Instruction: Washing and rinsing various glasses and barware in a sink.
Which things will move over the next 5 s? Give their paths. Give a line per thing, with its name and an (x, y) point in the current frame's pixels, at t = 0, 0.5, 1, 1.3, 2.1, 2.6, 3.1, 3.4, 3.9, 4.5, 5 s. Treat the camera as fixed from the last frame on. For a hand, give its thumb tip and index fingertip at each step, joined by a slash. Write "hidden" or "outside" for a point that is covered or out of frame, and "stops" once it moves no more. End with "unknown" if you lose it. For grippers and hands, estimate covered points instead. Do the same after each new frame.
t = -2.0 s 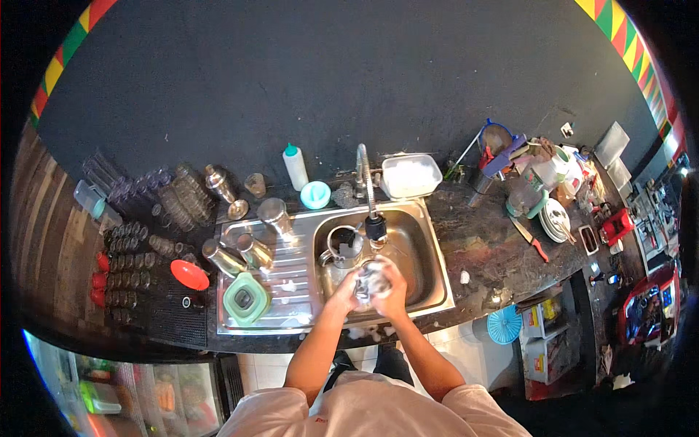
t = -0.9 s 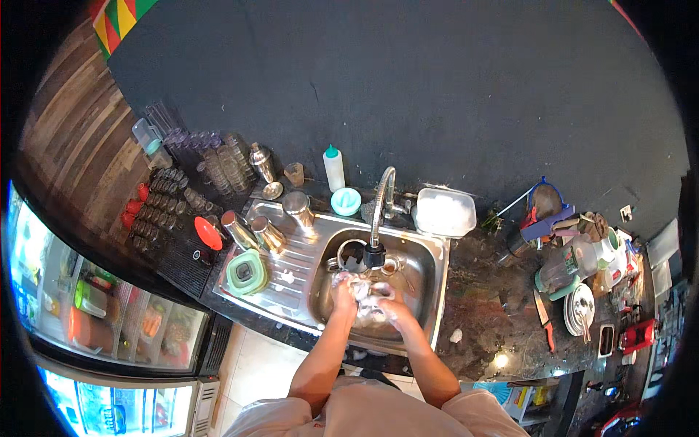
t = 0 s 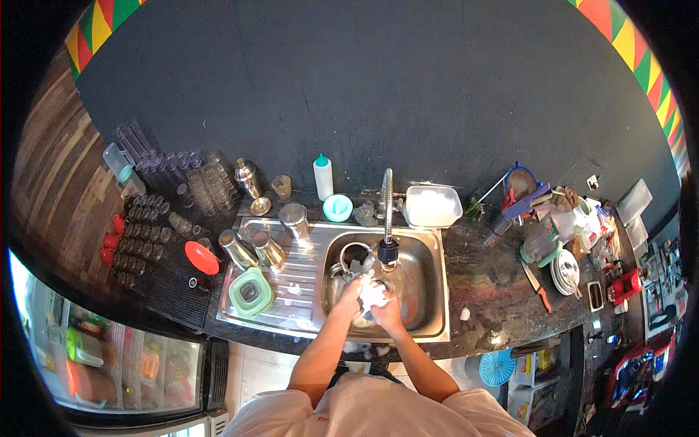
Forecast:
soapy scrubbing cloth: (375, 296) (372, 298) (373, 299) (400, 306) (386, 292) (385, 291) (377, 294) (402, 284) (416, 221) (419, 203) (419, 203)
left hand: (367, 275)/(371, 278) (368, 281)/(374, 280) (368, 287)/(375, 285) (367, 291)/(368, 287) (361, 289)/(372, 289) (362, 288)/(367, 291) (360, 291)/(370, 288) (368, 293)/(379, 288) (357, 287)/(362, 285) (369, 276)/(378, 275) (380, 288)/(373, 278)
right hand: (371, 302)/(370, 292) (371, 300)/(368, 292) (373, 302)/(368, 290) (397, 303)/(391, 296) (386, 295)/(385, 282) (384, 276)/(377, 277) (370, 297)/(373, 284) (395, 280)/(403, 275) (416, 233)/(416, 220) (397, 209)/(395, 199) (394, 217)/(395, 207)

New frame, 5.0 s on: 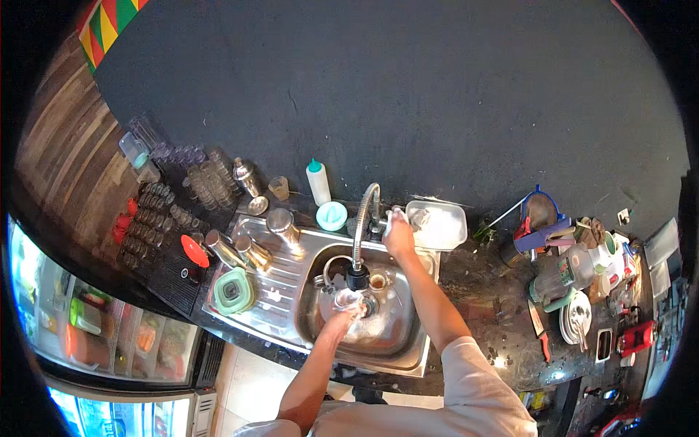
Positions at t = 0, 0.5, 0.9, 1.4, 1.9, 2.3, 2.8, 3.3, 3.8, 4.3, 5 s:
small clear glass: (349, 303) (344, 297) (332, 298) (380, 300) (365, 299) (359, 300) (376, 291) (360, 299) (363, 298) (362, 307) (371, 294)
left hand: (361, 307)/(358, 295) (358, 306)/(351, 293) (346, 310)/(339, 292) (384, 301)/(382, 295) (359, 288)/(365, 293) (353, 288)/(365, 290) (369, 266)/(376, 267) (324, 293)/(332, 292) (363, 307)/(364, 291) (345, 301)/(348, 300) (373, 307)/(373, 290)
right hand: (390, 233)/(392, 222) (369, 276)/(368, 273) (353, 283)/(350, 289) (393, 297)/(383, 291) (379, 290)/(372, 285) (363, 292)/(359, 286) (368, 301)/(379, 283) (343, 303)/(358, 289) (354, 318)/(367, 297) (372, 300)/(367, 300) (394, 283)/(389, 281)

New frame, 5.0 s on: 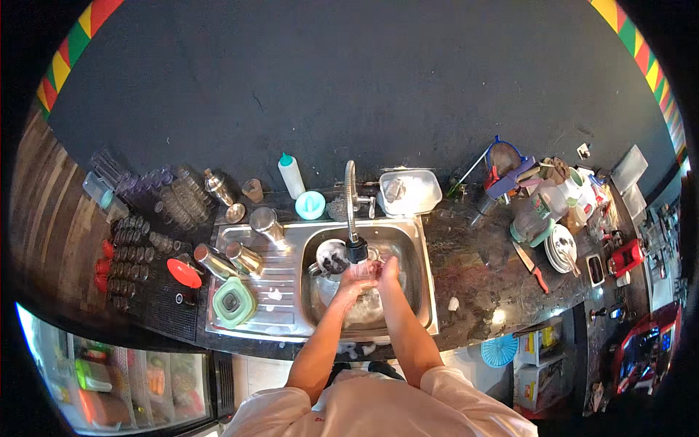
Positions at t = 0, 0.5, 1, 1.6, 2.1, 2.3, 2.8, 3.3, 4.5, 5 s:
small clear glass: (366, 270) (350, 279) (358, 272) (357, 282) (360, 285) (361, 288) (353, 289) (260, 270) (165, 233) hidden
left hand: (372, 280)/(368, 265) (357, 294)/(350, 273) (370, 287)/(364, 266) (349, 269)/(361, 272) (352, 283)/(360, 277) (356, 285)/(360, 281) (361, 295)/(348, 294) (251, 271)/(257, 264) (173, 243)/(168, 233) (310, 329)/(310, 325)
right hand: (384, 255)/(379, 255) (368, 252)/(360, 253) (382, 258)/(376, 261) (390, 272)/(384, 275) (373, 231)/(363, 235) (364, 195)/(362, 194) (383, 267)/(388, 250) (387, 276)/(390, 270) (375, 328)/(378, 322) (368, 265)/(381, 243)

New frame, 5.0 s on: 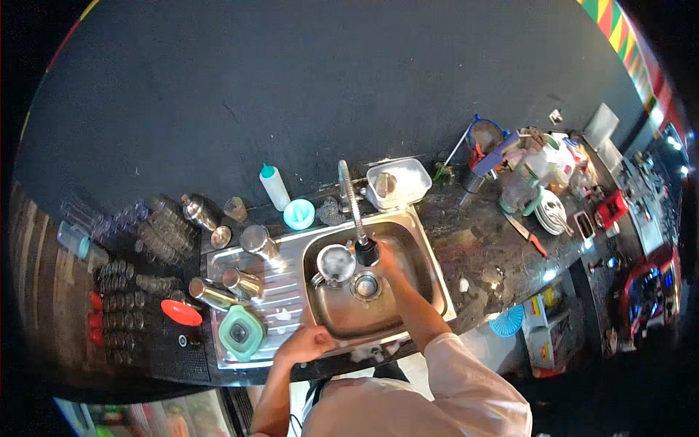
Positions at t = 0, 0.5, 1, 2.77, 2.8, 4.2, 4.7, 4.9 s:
small clear glass: (375, 254) (380, 253) (361, 278) (363, 273) (363, 272) (372, 319) (369, 305) (367, 309)
left hand: (331, 343)/(329, 339) (383, 287)/(369, 267) (375, 281)/(362, 267) (377, 281)/(364, 270) (377, 280)/(363, 270) (376, 303)/(377, 306) (367, 294)/(370, 295) (364, 296)/(368, 297)
right hand: (368, 264)/(378, 239) (378, 264)/(377, 243) (356, 200)/(357, 189) (406, 263)/(402, 261) (407, 263)/(402, 261) (385, 186)/(377, 174) (389, 179)/(382, 170) (377, 185)/(380, 182)

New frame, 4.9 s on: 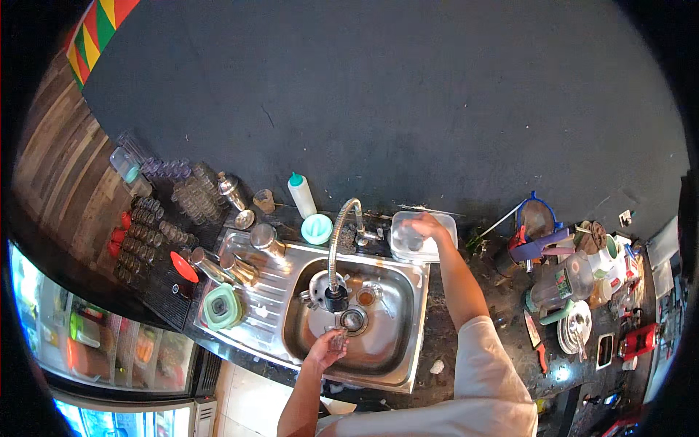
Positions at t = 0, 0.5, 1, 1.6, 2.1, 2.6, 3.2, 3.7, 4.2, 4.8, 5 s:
small clear glass: (337, 342) (335, 341) (348, 335) (334, 325) (337, 323) (343, 321) (352, 323) (347, 328) (328, 311) (341, 327) (345, 325)
soapy scrubbing cloth: (413, 235) (414, 237) (422, 221) (348, 331) (342, 330) (347, 331) (362, 328) (356, 327) (374, 310) (357, 316) (356, 320)
left hand: (338, 330)/(343, 332) (334, 329)/(339, 330) (352, 332)/(353, 323) (343, 342)/(341, 319) (337, 305)/(339, 303) (347, 305)/(347, 304) (352, 304)/(356, 306) (356, 314)/(356, 311) (338, 323)/(337, 307) (333, 313)/(340, 316) (340, 308)/(348, 313)
right hand: (404, 229)/(412, 226) (417, 241)/(412, 232) (425, 223)/(423, 211) (352, 333)/(352, 320) (348, 329)/(354, 324) (346, 340)/(346, 327) (355, 330)/(354, 326) (353, 328)/(351, 322) (371, 321)/(372, 308) (351, 322)/(354, 312) (354, 325)/(352, 315)

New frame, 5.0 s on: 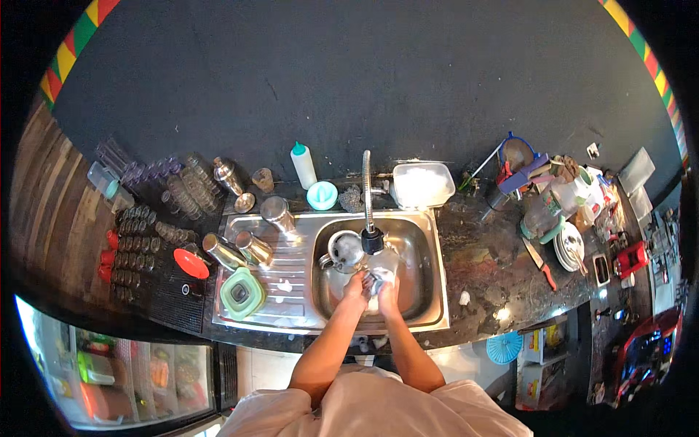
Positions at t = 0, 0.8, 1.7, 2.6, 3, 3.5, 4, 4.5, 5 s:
soapy scrubbing cloth: (382, 270) (380, 264) (372, 281) (389, 262) (385, 264) (402, 263) (389, 279) (385, 283) (375, 275)
left hand: (358, 268)/(367, 271) (354, 266)/(370, 266) (363, 282)/(369, 284) (371, 269)/(379, 263) (365, 268)/(376, 263) (370, 269)/(372, 264) (379, 275)/(386, 275) (375, 286)/(378, 275) (356, 260)/(362, 258)
right hand: (380, 275)/(375, 267) (373, 270)/(376, 258) (368, 272)/(364, 265) (393, 260)/(401, 253) (389, 258)/(386, 251) (392, 268)/(400, 255) (386, 283)/(388, 269) (396, 275)/(392, 264) (376, 281)/(372, 271)

